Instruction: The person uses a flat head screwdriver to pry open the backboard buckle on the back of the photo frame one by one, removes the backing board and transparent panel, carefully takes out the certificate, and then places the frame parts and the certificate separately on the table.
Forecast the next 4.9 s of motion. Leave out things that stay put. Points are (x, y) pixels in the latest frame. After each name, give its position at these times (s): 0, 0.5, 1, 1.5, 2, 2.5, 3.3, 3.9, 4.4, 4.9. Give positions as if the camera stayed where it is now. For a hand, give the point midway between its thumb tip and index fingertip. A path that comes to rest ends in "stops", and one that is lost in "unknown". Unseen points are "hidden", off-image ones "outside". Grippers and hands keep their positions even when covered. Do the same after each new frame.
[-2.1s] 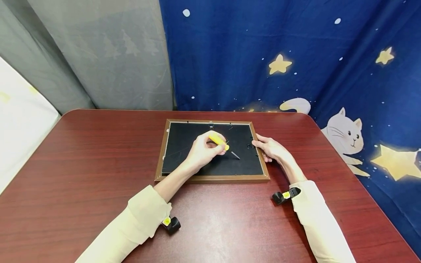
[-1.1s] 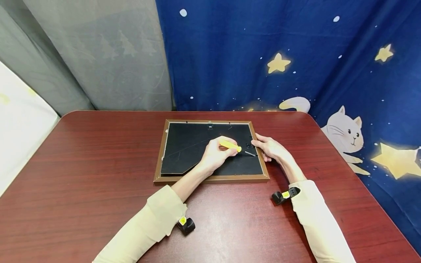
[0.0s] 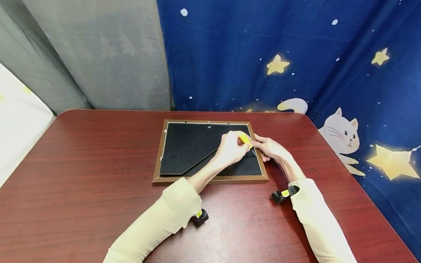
yellow-handled screwdriver: (249, 144) (241, 148) (241, 149) (242, 146) (246, 143) (260, 137) (250, 142) (261, 136) (255, 137) (239, 136)
left hand: (246, 145) (239, 147) (241, 148) (238, 143) (244, 140) (258, 137) (249, 141) (259, 138) (255, 139) (238, 134)
right hand: (247, 138) (247, 138) (248, 138) (248, 138) (247, 137) (253, 149) (248, 138) (254, 149) (251, 145) (248, 139)

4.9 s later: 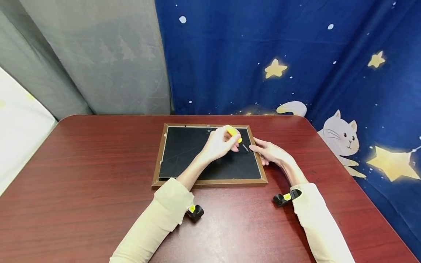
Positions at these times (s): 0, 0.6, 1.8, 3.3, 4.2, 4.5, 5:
yellow-handled screwdriver: (238, 139) (232, 133) (234, 133) (262, 119) (234, 124) (221, 120) (202, 121)
left hand: (237, 136) (230, 130) (231, 129) (257, 124) (231, 118) (216, 113) (196, 114)

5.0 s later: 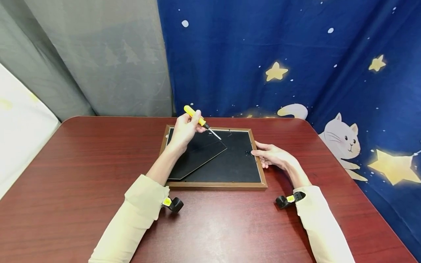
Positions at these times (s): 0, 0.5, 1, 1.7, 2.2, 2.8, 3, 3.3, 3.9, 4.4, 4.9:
yellow-handled screwdriver: (203, 123) (181, 126) (162, 142) (139, 169) (137, 184) (135, 192) stops
left hand: (198, 115) (179, 118) (159, 130) (139, 161) (137, 174) (134, 182) (131, 182) (131, 175) (148, 155) (158, 151) (159, 152)

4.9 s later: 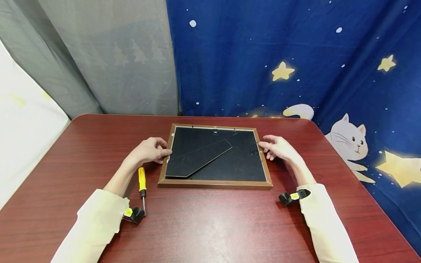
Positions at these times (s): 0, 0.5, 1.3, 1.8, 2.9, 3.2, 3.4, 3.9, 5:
right hand: (257, 141) (237, 140) (216, 149) (216, 146) (227, 142) (242, 136) (252, 137) (260, 145) unknown

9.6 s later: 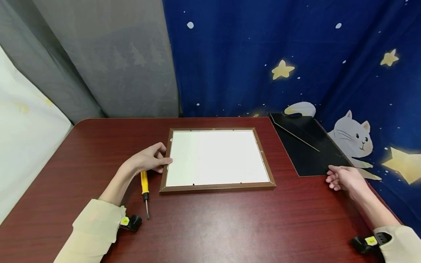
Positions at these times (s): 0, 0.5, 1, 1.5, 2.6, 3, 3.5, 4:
brown wooden photo frame: (216, 159) (218, 166) (219, 173) (219, 173) (220, 175) (221, 178) stops
white paper certificate: (216, 157) (217, 164) (219, 172) (219, 171) (219, 171) (220, 175) (221, 172) (223, 168)
left hand: (165, 158) (163, 165) (164, 170) (168, 153) (168, 157) (168, 160) (177, 151) (208, 150)
right hand: (324, 171) (293, 158) (265, 150) (251, 148) (249, 149) (255, 148) (255, 142) (246, 137)

